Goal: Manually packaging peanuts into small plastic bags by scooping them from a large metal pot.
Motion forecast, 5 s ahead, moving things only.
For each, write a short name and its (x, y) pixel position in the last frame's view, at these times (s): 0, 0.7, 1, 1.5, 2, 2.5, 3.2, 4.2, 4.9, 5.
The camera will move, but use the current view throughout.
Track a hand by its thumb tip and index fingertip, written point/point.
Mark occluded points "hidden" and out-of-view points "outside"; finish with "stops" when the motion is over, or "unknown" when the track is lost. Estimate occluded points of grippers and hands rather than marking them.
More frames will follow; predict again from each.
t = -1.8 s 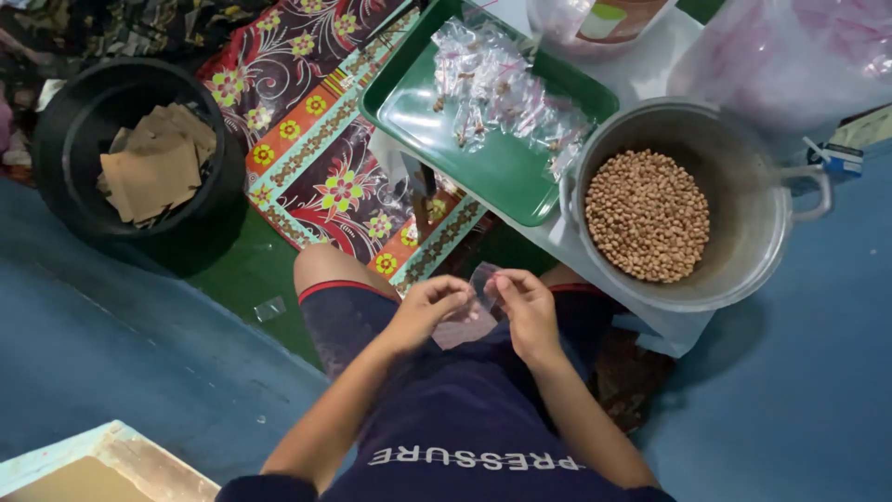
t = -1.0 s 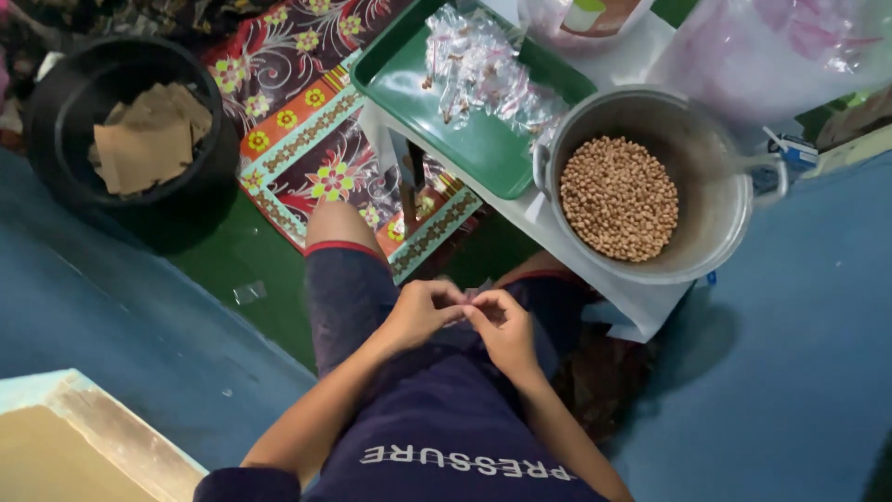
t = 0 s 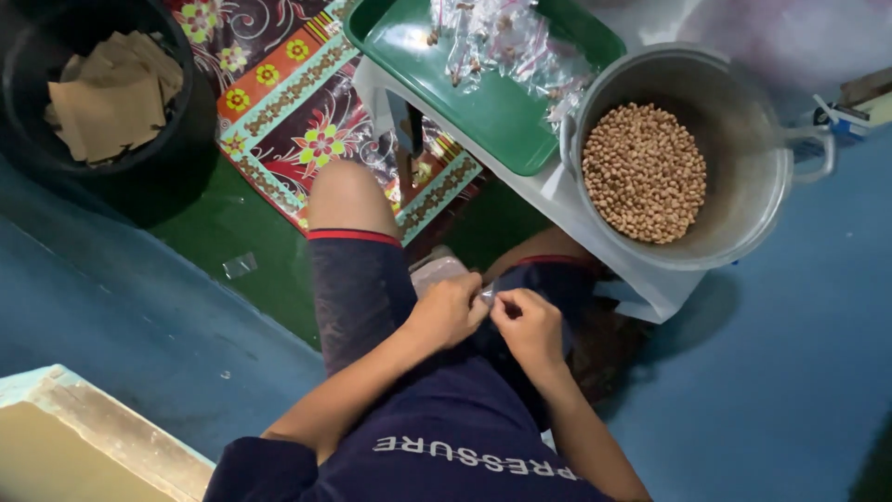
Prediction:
small clear zip bag with peanuts: (488, 296) (513, 274) (727, 166) (698, 160) hidden hidden hidden hidden hidden hidden
small clear zip bag with peanuts: hidden hidden hidden hidden hidden hidden (460, 74) (483, 283) (474, 269) (480, 264)
left hand: (481, 297)/(474, 301) (455, 283)/(447, 285) (444, 245)/(443, 240) (411, 252)/(412, 242) (416, 239)/(422, 234) (460, 104)/(456, 94) (463, 91)/(455, 96) (479, 288)/(483, 285) (457, 268)/(463, 264) (455, 269)/(458, 262)
right hand: (497, 302)/(497, 299) (558, 282)/(563, 266) (790, 198)/(794, 182) (743, 152)/(746, 132) (838, 91)/(879, 47) (489, 329)/(470, 297) (481, 318)/(475, 286) (477, 300)/(489, 284) (486, 281)/(492, 267) (495, 272)/(512, 252)

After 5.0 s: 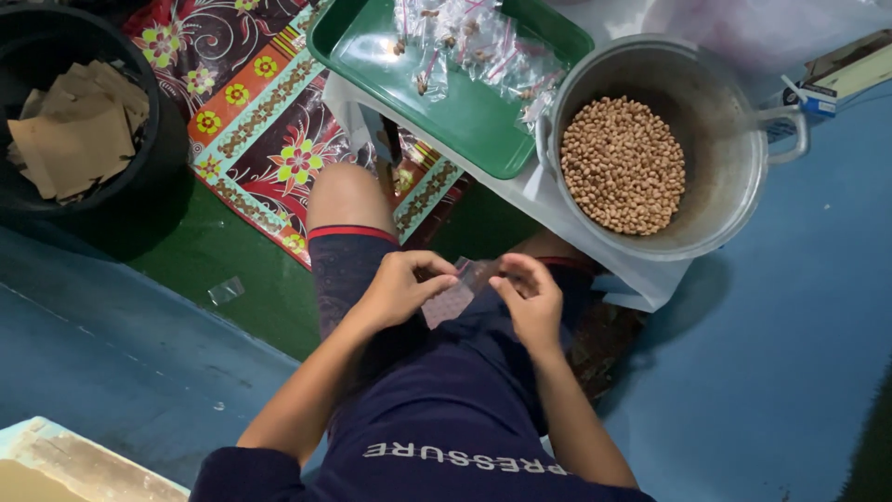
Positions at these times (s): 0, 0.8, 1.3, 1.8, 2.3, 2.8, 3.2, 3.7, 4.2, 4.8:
small clear zip bag with peanuts: (474, 275) (463, 285) (466, 290) (465, 299) (471, 284) (521, 276) (695, 176) (672, 160) (694, 150) (762, 77)
left hand: (450, 282)/(452, 275) (469, 314)/(465, 307) (466, 299)/(460, 300) (464, 300)/(457, 300) (460, 290)/(453, 292) (461, 281)/(456, 282) (438, 294)/(435, 281) (436, 280)/(435, 273) (453, 280)/(454, 274) (466, 283)/(463, 282)
right hand: (489, 281)/(504, 259) (469, 298)/(472, 291) (471, 295)/(476, 285) (466, 294)/(474, 309) (488, 280)/(487, 259) (568, 271)/(569, 255) (745, 197)/(755, 181) (710, 140)/(717, 126) (742, 129)/(743, 116) (839, 95)/(853, 86)

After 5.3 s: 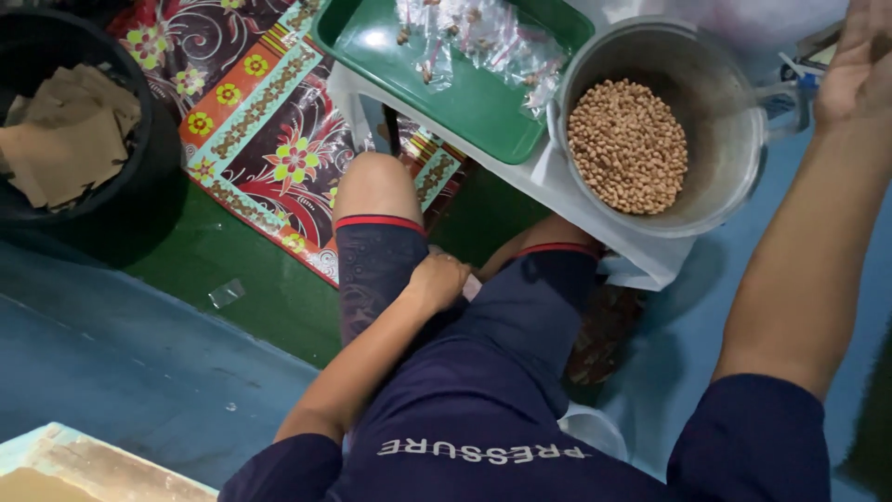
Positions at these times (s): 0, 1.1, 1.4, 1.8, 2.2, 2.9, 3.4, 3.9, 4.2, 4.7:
small clear zip bag with peanuts: (435, 66) (439, 66) (482, 146) (488, 286) (464, 292) (454, 270) (453, 272) (441, 287) (444, 288) (451, 289)
left hand: (459, 273)/(460, 272) (427, 69)/(423, 67) (470, 151)/(463, 146) (478, 296)/(477, 290) (456, 302)/(460, 292) (445, 282)/(445, 273) (445, 283)/(436, 277) (448, 311)/(440, 299) (447, 301)/(445, 295) (450, 293)/(444, 296)

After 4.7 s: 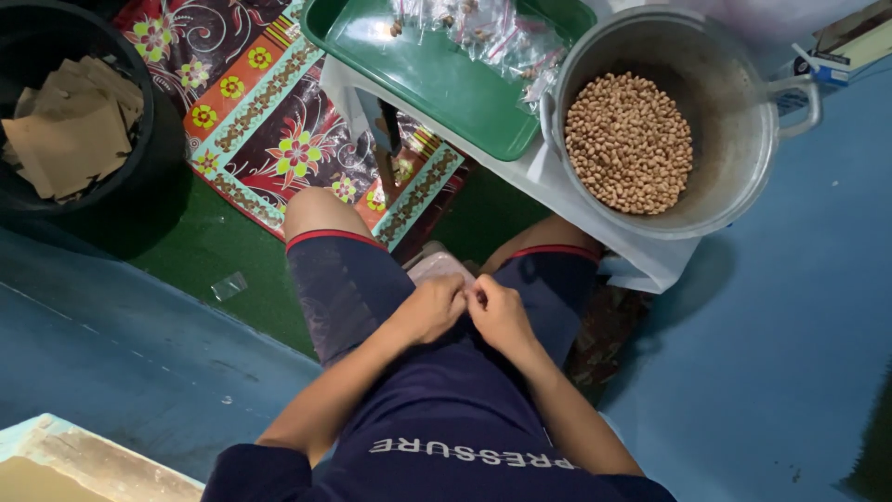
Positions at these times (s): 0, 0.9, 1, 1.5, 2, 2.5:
left hand: (466, 292)/(461, 296) (467, 290)/(460, 297) (467, 291)/(458, 297) (465, 286)/(459, 289) (449, 279)/(437, 297) (447, 278)/(438, 297)
right hand: (469, 295)/(476, 297) (467, 291)/(475, 304) (470, 290)/(478, 302) (481, 276)/(480, 252) (492, 284)/(482, 268) (512, 275)/(510, 263)

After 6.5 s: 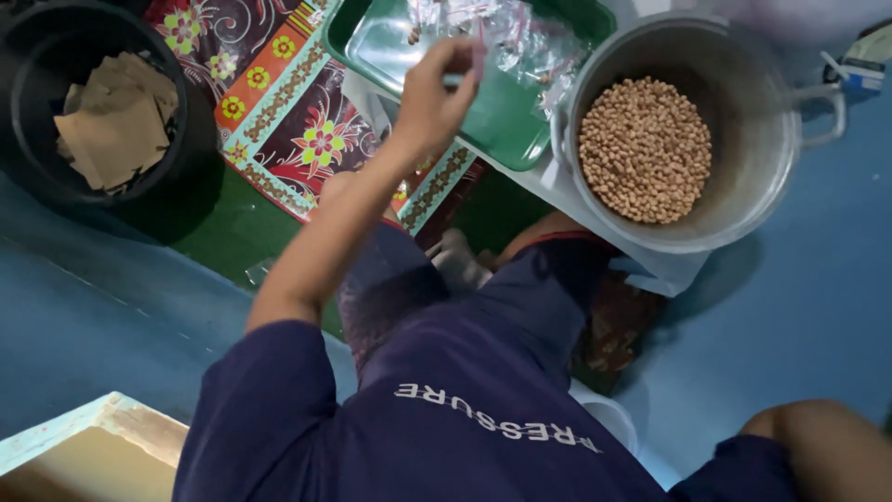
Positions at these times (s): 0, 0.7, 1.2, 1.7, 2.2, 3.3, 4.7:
small clear zip bag with peanuts: (478, 53) (468, 269) (470, 255) (478, 250) (471, 263) (478, 273) hidden
left hand: (480, 76)/(484, 48) (469, 296)/(474, 266) (464, 254)/(465, 244) (457, 255)/(456, 247) (472, 286)/(465, 277) (473, 277)/(464, 271) (463, 267)/(461, 264)
right hand: (791, 449)/(823, 331) (465, 277)/(475, 270) (477, 273)/(489, 251) (499, 259)/(501, 247) (469, 275)/(477, 267) (501, 266)/(489, 253) unknown

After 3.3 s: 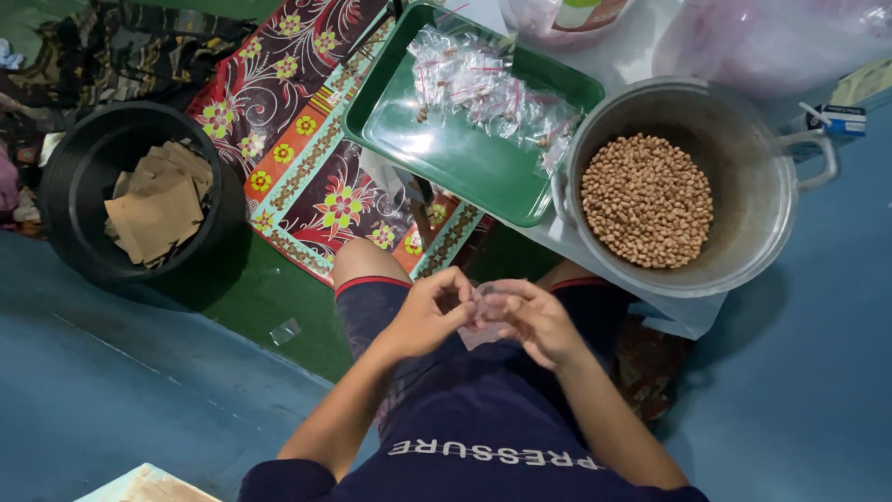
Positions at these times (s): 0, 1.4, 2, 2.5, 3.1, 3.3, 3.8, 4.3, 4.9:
small clear zip bag with peanuts: hidden hidden hidden (482, 91) (489, 269) (480, 287) (489, 295) (479, 293) (495, 292)
left hand: (480, 310)/(472, 306) (471, 301)/(469, 299) (459, 163)/(461, 143) (471, 94)/(475, 89) (481, 286)/(483, 273) (478, 303)/(475, 295) (479, 303)/(477, 307) (468, 301)/(465, 297) (465, 295)/(467, 287)

